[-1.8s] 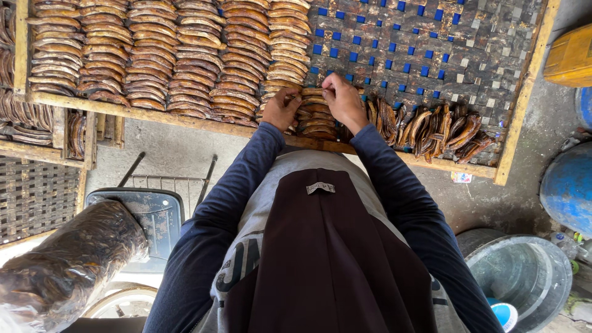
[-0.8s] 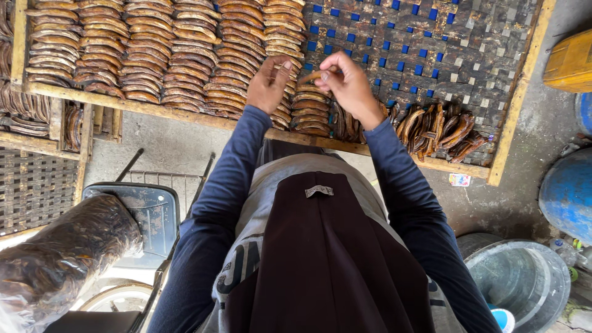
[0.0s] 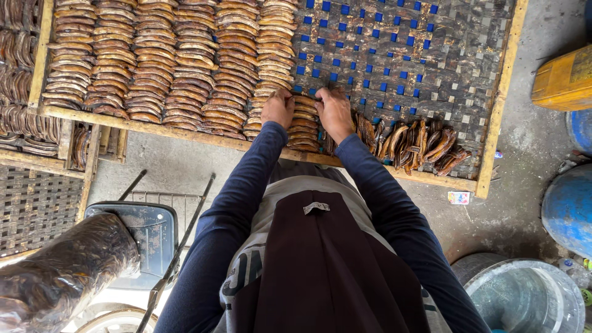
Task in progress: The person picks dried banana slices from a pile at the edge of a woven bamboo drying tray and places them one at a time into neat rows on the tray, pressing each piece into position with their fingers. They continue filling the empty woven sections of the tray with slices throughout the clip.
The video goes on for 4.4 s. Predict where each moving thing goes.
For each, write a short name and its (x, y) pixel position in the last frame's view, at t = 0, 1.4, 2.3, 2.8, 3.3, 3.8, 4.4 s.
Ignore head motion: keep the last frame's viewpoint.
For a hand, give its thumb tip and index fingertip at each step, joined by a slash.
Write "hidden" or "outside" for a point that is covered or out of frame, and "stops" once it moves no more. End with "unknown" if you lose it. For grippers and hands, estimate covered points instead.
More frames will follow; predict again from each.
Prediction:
dried banana slice: hidden hidden (340, 130) (311, 96) stops
left hand: (293, 97)/(288, 94) (293, 100)/(292, 95) (319, 126)/(317, 117) (296, 101)/(293, 96) (296, 102)/(294, 99) (308, 115)/(307, 110) (314, 130)/(313, 126)
right hand: (317, 104)/(319, 97) (318, 104)/(323, 100) (340, 132)/(345, 126) (315, 95)/(318, 90) (333, 113)/(336, 112) (328, 148)/(339, 127) (347, 136)/(353, 127)

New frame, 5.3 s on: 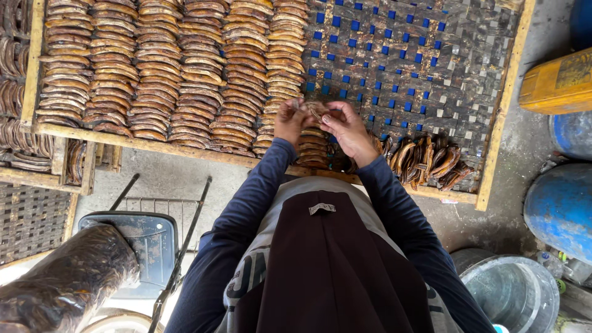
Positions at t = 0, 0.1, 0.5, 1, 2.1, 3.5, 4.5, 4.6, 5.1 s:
small bunch of dried banana slices: (312, 109) (292, 103) (273, 106) (286, 107) (296, 103) hidden hidden hidden hidden
dried banana slice: hidden hidden hidden hidden hidden (332, 113) (315, 91) stops
left hand: (305, 106)/(300, 101) (291, 103)/(287, 99) (272, 106)/(266, 104) (288, 104)/(282, 102) (298, 109)/(304, 98) (321, 105)/(327, 108) (300, 92)/(297, 88) (299, 91)/(297, 88) (312, 110)/(313, 107)
right hand: (328, 117)/(329, 107) (327, 115)/(329, 104) (314, 102)/(314, 98) (318, 103)/(318, 98) (325, 95)/(326, 90) (340, 122)/(343, 117) (329, 95)/(330, 93) (333, 96)/(333, 95) (351, 147)/(360, 138)

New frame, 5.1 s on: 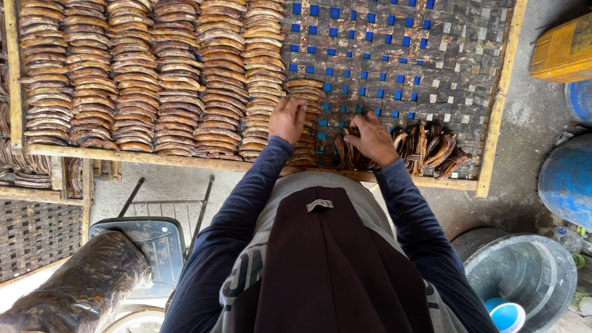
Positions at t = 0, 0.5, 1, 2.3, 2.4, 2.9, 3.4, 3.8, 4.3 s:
dried banana slice: (351, 135) (359, 126) (321, 81) (303, 77) stops
dried banana slice: hidden hidden hidden (287, 76) (287, 76) (292, 70) (298, 70) (302, 74) (307, 77)
left hand: (303, 104)/(304, 100) (344, 110)/(348, 101) (316, 98)/(312, 84) (290, 79)/(287, 76) (289, 77)/(287, 75) (287, 74)/(291, 70) (287, 68)/(284, 65) (290, 80)/(287, 73) (283, 80)/(290, 73)
right hand: (346, 138)/(355, 128) (363, 115)/(366, 111) (327, 86)/(331, 68) (315, 80)/(308, 70) (317, 81)/(314, 75) (314, 70)/(315, 62) (313, 72)/(307, 61) (308, 72)/(304, 68) (327, 81)/(324, 74)

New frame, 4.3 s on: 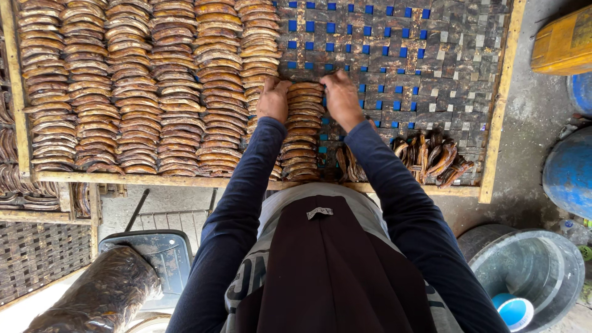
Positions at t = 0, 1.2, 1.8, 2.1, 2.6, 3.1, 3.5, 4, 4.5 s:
small bunch of dried banana slices: hidden (333, 119) (294, 112) (277, 120) (280, 99) (284, 100) (278, 98) (272, 87) (271, 83)
dried banana slice: hidden hidden (307, 91) (287, 81) (301, 78) (299, 80) (297, 81) hidden hidden
dried banana slice: hidden hidden hidden hidden hidden hidden (297, 97) (291, 77) (300, 75)
left hand: (282, 89)/(288, 82) (343, 127)/(341, 115) (298, 106)/(298, 104) (273, 109)/(274, 112) (284, 90)/(285, 86) (277, 86)/(286, 77) (284, 94)/(282, 81) (281, 89)/(277, 76) (284, 80)/(282, 72)
right hand: (326, 88)/(322, 81) (338, 113)/(334, 98) (318, 91)/(315, 86) (296, 74)/(294, 70) (317, 75)/(316, 70) (297, 100)/(295, 87) (304, 93)/(303, 87) (306, 77)/(305, 72) (314, 74)/(309, 68)

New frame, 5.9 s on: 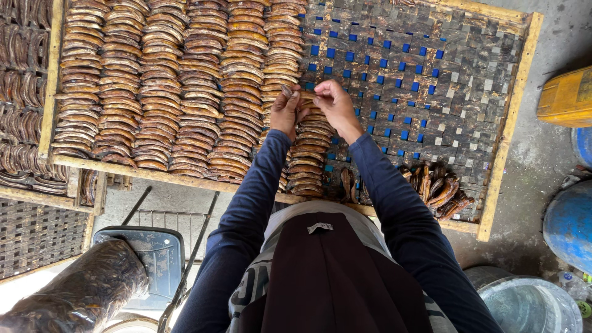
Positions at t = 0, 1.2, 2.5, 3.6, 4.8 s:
small bunch of dried banana slices: (290, 95) (304, 90) hidden hidden hidden
small bunch of dried banana slices: hidden hidden hidden (335, 143) (310, 131)
left hand: (297, 92)/(299, 85) (309, 91)/(307, 88) (293, 95)/(294, 89) (319, 134)/(338, 143) (311, 123)/(312, 118)
right hand: (312, 98)/(315, 89) (309, 98)/(313, 83) (355, 116)/(356, 113) (341, 166)/(341, 155) (334, 113)/(334, 108)

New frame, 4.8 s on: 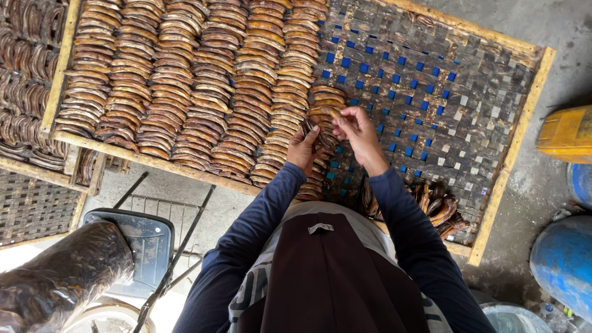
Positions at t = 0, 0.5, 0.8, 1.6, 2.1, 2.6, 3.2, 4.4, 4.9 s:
small bunch of dried banana slices: (314, 136) (300, 141) (302, 141) (303, 125) (301, 89) (308, 80) (324, 77) (323, 79) (330, 81)
dried banana slice: (326, 111) (322, 82) (325, 84) (332, 84) hidden hidden hidden hidden hidden
left hand: (317, 129)/(318, 123) (303, 139)/(300, 133) (305, 139)/(303, 133) (305, 123)/(302, 113) (316, 91)/(314, 89) (315, 83)/(309, 74) (310, 69)/(325, 69) (313, 79)/(315, 76) (310, 77)/(313, 74)
right hand: (341, 121)/(341, 116) (332, 80)/(334, 77) (338, 83)/(337, 82) (310, 138)/(312, 116) (338, 91)/(336, 84) (344, 86)/(344, 83) (322, 92)/(328, 73) (335, 80)/(335, 76) (364, 89)/(362, 86)

